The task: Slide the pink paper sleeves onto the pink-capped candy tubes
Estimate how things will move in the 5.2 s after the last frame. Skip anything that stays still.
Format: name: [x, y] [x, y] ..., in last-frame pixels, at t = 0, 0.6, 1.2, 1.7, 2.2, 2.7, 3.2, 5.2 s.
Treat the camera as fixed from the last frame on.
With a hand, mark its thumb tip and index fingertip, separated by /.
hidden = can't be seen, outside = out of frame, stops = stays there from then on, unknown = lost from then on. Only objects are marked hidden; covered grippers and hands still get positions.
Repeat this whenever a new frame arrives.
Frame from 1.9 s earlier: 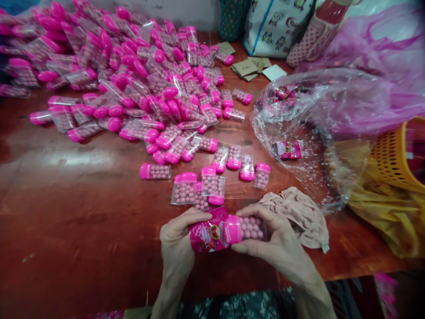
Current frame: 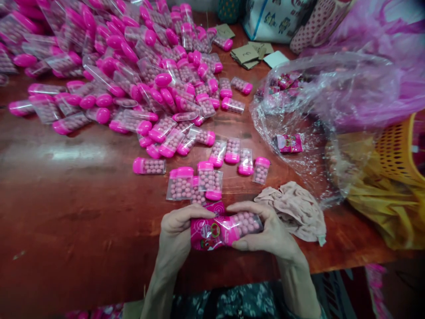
pink printed sleeve: [211, 233] [206, 199] [210, 198] [207, 190] [206, 186] [199, 190] [200, 189] [216, 190]
pink-capped candy tube: [242, 226] [238, 215] [236, 222] [224, 216] [224, 210] [220, 213] [219, 212] [213, 214]
left hand: [212, 223]/[213, 217] [221, 211]/[220, 212] [222, 214]/[224, 208] [213, 210]/[217, 202] [213, 204]/[216, 198] [203, 198]/[209, 193] [211, 202]/[220, 196] [222, 219]/[227, 218]
right hand: [234, 250]/[228, 217] [222, 226]/[231, 204] [228, 226]/[239, 205] [227, 225]/[230, 202] [227, 218]/[226, 197] [218, 222]/[215, 207] [215, 222]/[210, 211] [223, 206]/[214, 208]

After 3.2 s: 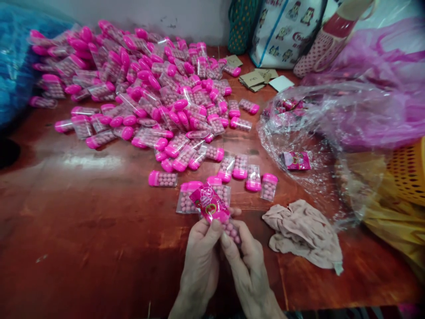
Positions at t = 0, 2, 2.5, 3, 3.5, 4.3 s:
pink printed sleeve: [210, 204] [225, 205] [225, 205] [232, 203] [240, 212] [224, 220]
pink-capped candy tube: [227, 228] [222, 230] [222, 230] [223, 225] [226, 233] [229, 244]
left hand: [221, 217]/[229, 211] [231, 235]/[236, 235] [231, 236]/[237, 235] [232, 231]/[237, 242] [242, 238]/[242, 242] [218, 211]/[221, 214]
right hand: [224, 238]/[219, 227] [232, 222]/[223, 223] [232, 216]/[225, 217] [237, 220]/[231, 221] [222, 223]/[221, 234] [222, 261]/[233, 213]

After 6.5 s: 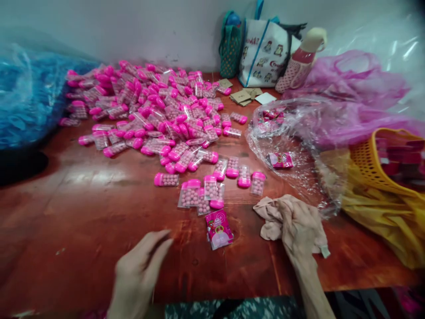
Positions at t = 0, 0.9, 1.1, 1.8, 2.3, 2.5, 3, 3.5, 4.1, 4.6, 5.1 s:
pink printed sleeve: [218, 229] [218, 229] [218, 229] [216, 224] [230, 227] [221, 222] [221, 220] [208, 220] [206, 219] [195, 220] [179, 212]
pink-capped candy tube: [258, 183] [229, 189] [229, 189] [229, 189] [229, 189] [229, 189] [229, 189] [229, 189] [229, 189] [229, 189] [233, 190]
pink-capped candy tube: [244, 176] [221, 175] stops
left hand: [179, 240]/[181, 233] [207, 200]/[195, 180] [198, 204]/[191, 188] [214, 232]/[211, 221] [209, 231]/[205, 220] [220, 225]/[222, 221] [219, 221]/[218, 223] [211, 212]/[207, 214] [205, 214]/[196, 211] [201, 217]/[201, 218] [178, 206]/[178, 209]
right hand: [281, 205]/[278, 205] [240, 198]/[238, 185] [231, 217]/[234, 210] [231, 223]/[225, 225] [236, 222]/[233, 228] [229, 229]/[224, 239] [221, 230]/[219, 244] [209, 229]/[212, 227] [216, 220]/[216, 238] [212, 221]/[214, 244] [230, 196]/[233, 187]

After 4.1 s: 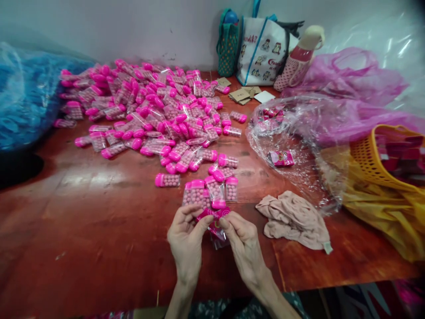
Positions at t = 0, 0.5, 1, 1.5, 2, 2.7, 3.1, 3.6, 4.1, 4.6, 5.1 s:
pink printed sleeve: [211, 219] [199, 220] [183, 213] [188, 210] [196, 211] [201, 200] [198, 198] [198, 198] [197, 196] [196, 197] [203, 195]
pink-capped candy tube: [232, 189] [232, 189] [237, 189] [222, 218] [221, 222] [224, 219] [224, 215] stops
left hand: [209, 214]/[201, 211] [205, 217]/[206, 218] [183, 207]/[182, 210] [190, 204]/[187, 206] [200, 206]/[198, 205] [207, 206]/[197, 192] [215, 206]/[217, 205] [209, 208]/[217, 201] [206, 207]/[216, 200] [210, 206]/[222, 198] [218, 206]/[226, 207]
right hand: [221, 220]/[221, 238] [217, 221]/[220, 244] [234, 195]/[236, 186] [218, 228]/[218, 209] [220, 230]/[215, 212] [223, 226]/[219, 206] [222, 221]/[224, 213] [223, 224]/[221, 216] [225, 225]/[220, 210] [223, 224]/[218, 212] [225, 223]/[222, 207]

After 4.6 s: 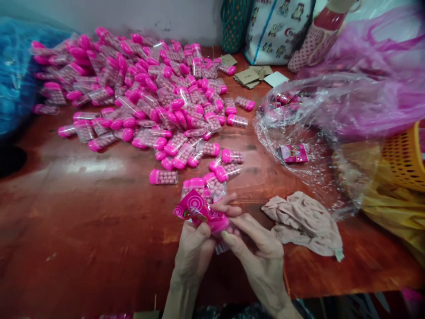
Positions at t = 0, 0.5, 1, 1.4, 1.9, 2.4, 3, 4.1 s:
pink printed sleeve: [193, 208] [202, 203] [200, 204] [193, 195] [198, 196] [209, 195] [221, 194] [250, 198]
pink-capped candy tube: [223, 227] [225, 225] [221, 228] [213, 224] [214, 222] [219, 222] [220, 225] [232, 219]
left hand: [211, 219]/[225, 206] [220, 217]/[229, 216] [222, 218]/[229, 213] [203, 207]/[215, 212] [197, 211]/[217, 204] [211, 218]/[223, 209] [217, 222]/[225, 218] [236, 227]/[241, 220]
right hand: [225, 235]/[220, 223] [228, 233]/[224, 217] [224, 236]/[222, 222] [214, 240]/[211, 234] [218, 231]/[214, 245] [218, 231]/[212, 235] [224, 210]/[214, 214] [233, 211]/[233, 206]

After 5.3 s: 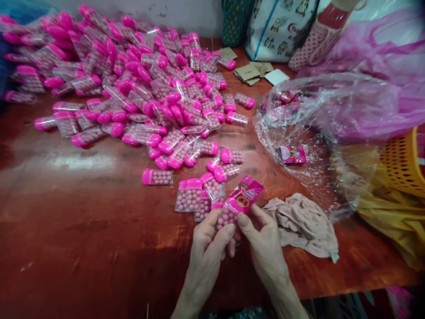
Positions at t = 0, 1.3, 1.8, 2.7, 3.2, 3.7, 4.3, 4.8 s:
pink printed sleeve: [244, 196] [205, 197] [223, 213] hidden hidden hidden hidden hidden
pink-capped candy tube: [228, 218] [221, 225] [227, 227] hidden hidden hidden hidden hidden
pink printed sleeve: [227, 263] [227, 263] [227, 263] [227, 263] [226, 241] [249, 237] [237, 243] [234, 242]
crumpled beige cloth: [302, 225] [302, 225] [302, 225] [310, 229] [315, 235] stops
left hand: [233, 224]/[237, 226] [217, 207]/[221, 211] [230, 224]/[237, 218] unknown
right hand: [237, 211]/[233, 210] [224, 238]/[214, 241] [226, 237]/[218, 245] [281, 213]/[275, 210] [231, 232]/[236, 247] [256, 227]/[244, 224] [229, 252]/[227, 243] [235, 244]/[233, 265]

